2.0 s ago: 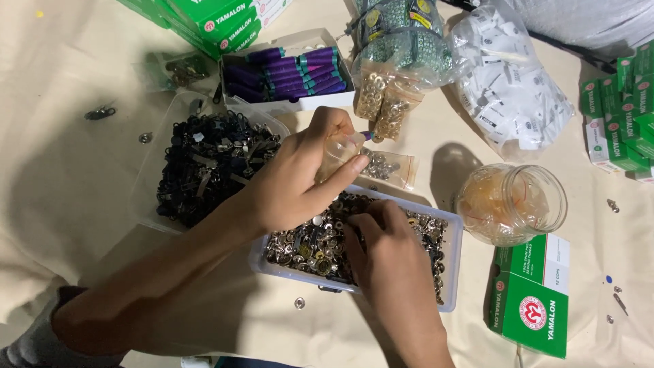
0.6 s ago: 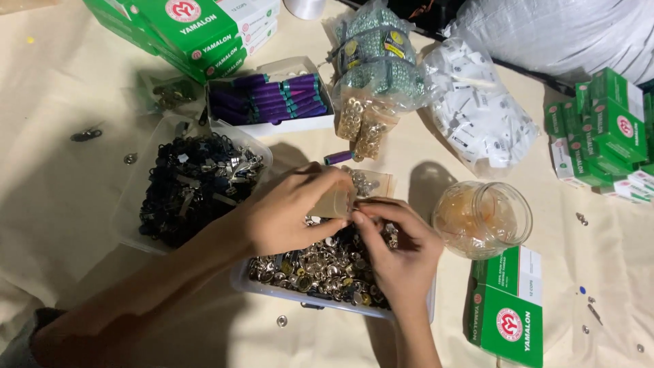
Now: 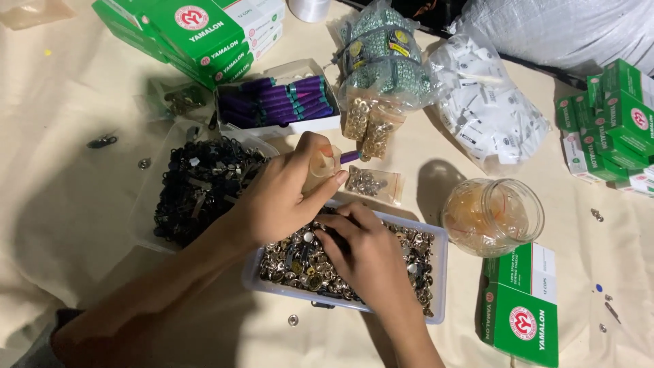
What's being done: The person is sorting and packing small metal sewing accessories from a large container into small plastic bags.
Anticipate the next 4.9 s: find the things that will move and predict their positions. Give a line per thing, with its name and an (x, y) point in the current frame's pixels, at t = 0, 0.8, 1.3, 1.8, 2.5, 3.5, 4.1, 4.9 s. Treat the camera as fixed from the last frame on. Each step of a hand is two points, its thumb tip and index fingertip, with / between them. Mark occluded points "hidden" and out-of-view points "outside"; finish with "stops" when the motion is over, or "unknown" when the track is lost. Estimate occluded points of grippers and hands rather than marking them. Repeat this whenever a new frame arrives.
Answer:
small clear plastic zip bag: (322, 166) (345, 203) (329, 178) (332, 180) (344, 205) (313, 153) (326, 166) (329, 172)
left hand: (343, 178)/(325, 154) (351, 221)/(355, 189) (348, 190)/(337, 162) (350, 194)/(339, 163) (357, 223)/(357, 190) (338, 166)/(321, 147) (346, 173)/(337, 155) (348, 180)/(330, 177)
right hand: (318, 234)/(321, 222) (376, 215)/(377, 211) (352, 226)/(352, 215) (335, 236)/(342, 221) (374, 216)/(377, 214) (316, 246)/(322, 244) (320, 243)/(322, 232) (325, 262)/(317, 244)

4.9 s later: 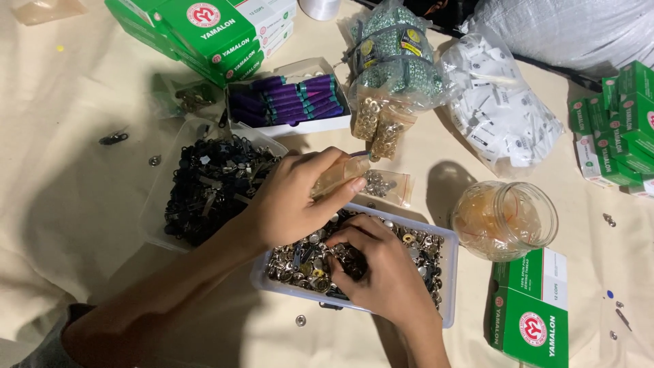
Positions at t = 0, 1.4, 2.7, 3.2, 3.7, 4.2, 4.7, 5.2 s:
left hand: (361, 183)/(343, 179) (365, 193)/(351, 175) stops
right hand: (335, 264)/(327, 246) (318, 251)/(326, 237) (305, 262)/(300, 254) (309, 269)/(297, 255) (304, 264)/(306, 248) (316, 246)/(320, 250) (296, 261)/(290, 251) (364, 233)/(353, 216)

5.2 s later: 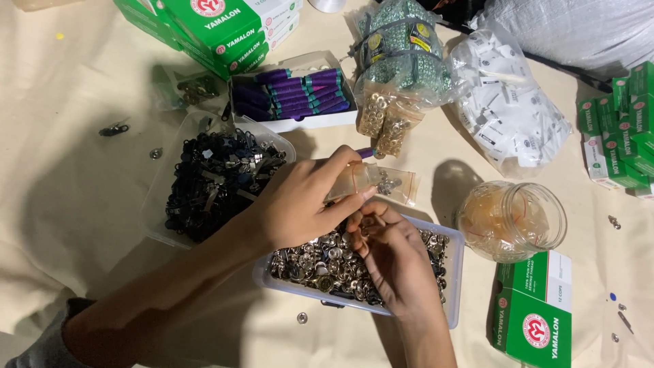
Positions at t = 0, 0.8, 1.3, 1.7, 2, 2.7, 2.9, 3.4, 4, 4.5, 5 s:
small clear plastic zip bag: (352, 182) (350, 180) (349, 182) (353, 182) (364, 210) (365, 222) (365, 213) (357, 180) (358, 189) stops
left hand: (370, 193)/(358, 174) (369, 188)/(352, 172) (369, 191)/(353, 172) (369, 191)/(360, 170) (367, 230)/(367, 197) (352, 234)/(362, 199) (370, 232)/(362, 193) (372, 191)/(364, 163) (373, 201)/(365, 174) stops
right hand: (371, 232)/(360, 215) (322, 248)/(321, 247) (311, 256)/(316, 250) (382, 226)/(380, 225) (388, 221)/(389, 218) (411, 248)/(405, 179) (443, 259)/(432, 193) (335, 269)/(341, 244) (371, 267)/(357, 248) (349, 253)/(353, 249) (323, 272)/(314, 257)

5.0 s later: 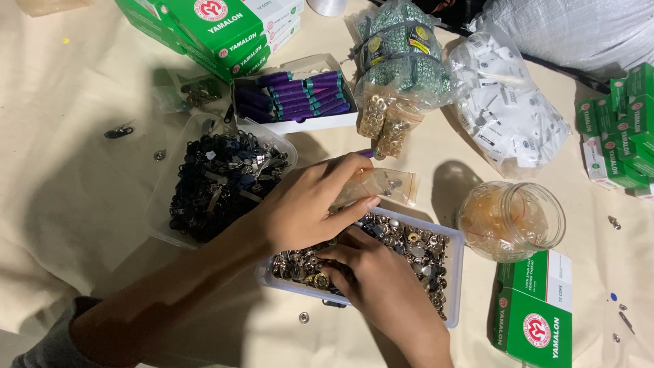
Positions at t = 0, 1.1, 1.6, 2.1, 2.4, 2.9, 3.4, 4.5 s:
small clear plastic zip bag: (359, 187) (364, 211) (358, 196) (358, 188) (358, 188) (357, 214) (354, 212) (348, 225)
left hand: (374, 199)/(368, 173) (370, 222)/(372, 201) (370, 207)/(367, 184) (374, 200)/(366, 174) (373, 201)/(366, 174) (367, 227)/(357, 222) (368, 226)/(353, 199) (353, 247)/(357, 218)
right hand: (323, 271)/(315, 256) (345, 274)/(349, 257) (360, 259)/(353, 249) (305, 253)/(322, 234) (325, 249)/(325, 241) (397, 285)/(408, 263) (365, 267)/(358, 240) (352, 264)/(367, 242)

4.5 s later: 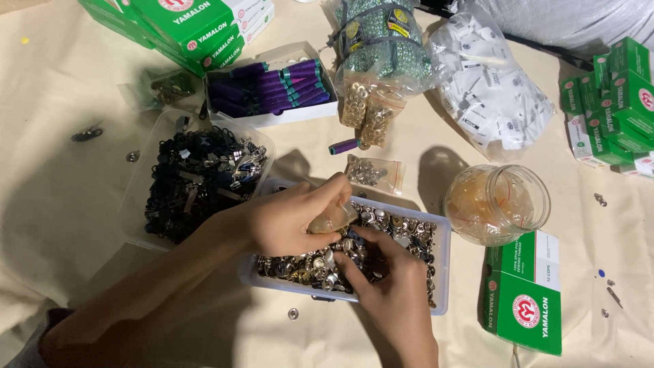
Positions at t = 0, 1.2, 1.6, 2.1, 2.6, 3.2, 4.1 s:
small clear plastic zip bag: (332, 217) (333, 227) (329, 238) (334, 216) (327, 236) (330, 241) (332, 222)
left hand: (338, 239)/(341, 209) (319, 228)/(337, 223) (315, 246)/(339, 233) (332, 218)/(348, 202) (304, 225)/(328, 227) (324, 248)/(333, 233) (318, 215)/(345, 211)
right hand: (339, 256)/(353, 233) (368, 253)/(364, 244) (349, 258)/(350, 247) (339, 262)/(338, 241) (360, 255)/(350, 240) (340, 263)/(343, 250) (354, 250)/(359, 230)

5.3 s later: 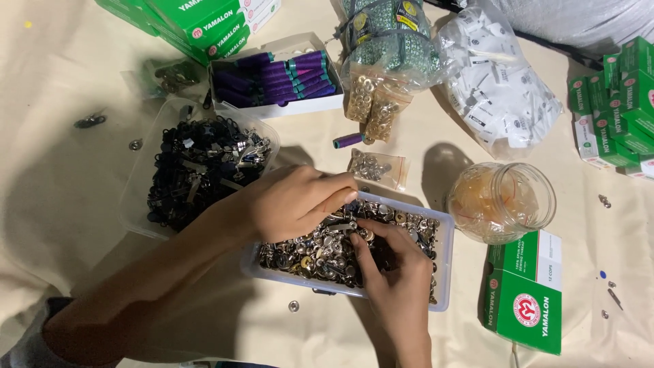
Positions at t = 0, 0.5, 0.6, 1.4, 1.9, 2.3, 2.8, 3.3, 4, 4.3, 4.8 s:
small clear plastic zip bag: (335, 199) (328, 215) (317, 216) (336, 239) (350, 231) (351, 234) (347, 238) (336, 226) (333, 221) (337, 226) (336, 227)
left hand: (351, 195)/(344, 199) (335, 207)/(316, 209) (327, 202)/(310, 209) (352, 263)/(348, 229) (372, 236)/(375, 233) (374, 238)/(369, 234) (365, 244)/(371, 232) (364, 230)/(358, 216) (364, 233)/(350, 220) (363, 238)/(364, 208) (348, 232)/(360, 209)
right hand: (356, 237)/(357, 224) (401, 254)/(395, 235) (396, 262)/(392, 228) (369, 260)/(379, 238) (384, 260)/(381, 234) (385, 252)/(379, 235) (385, 254)/(379, 235) (382, 258)/(380, 239) (379, 242)/(379, 230) (388, 241)/(380, 221) (400, 259)/(388, 215)

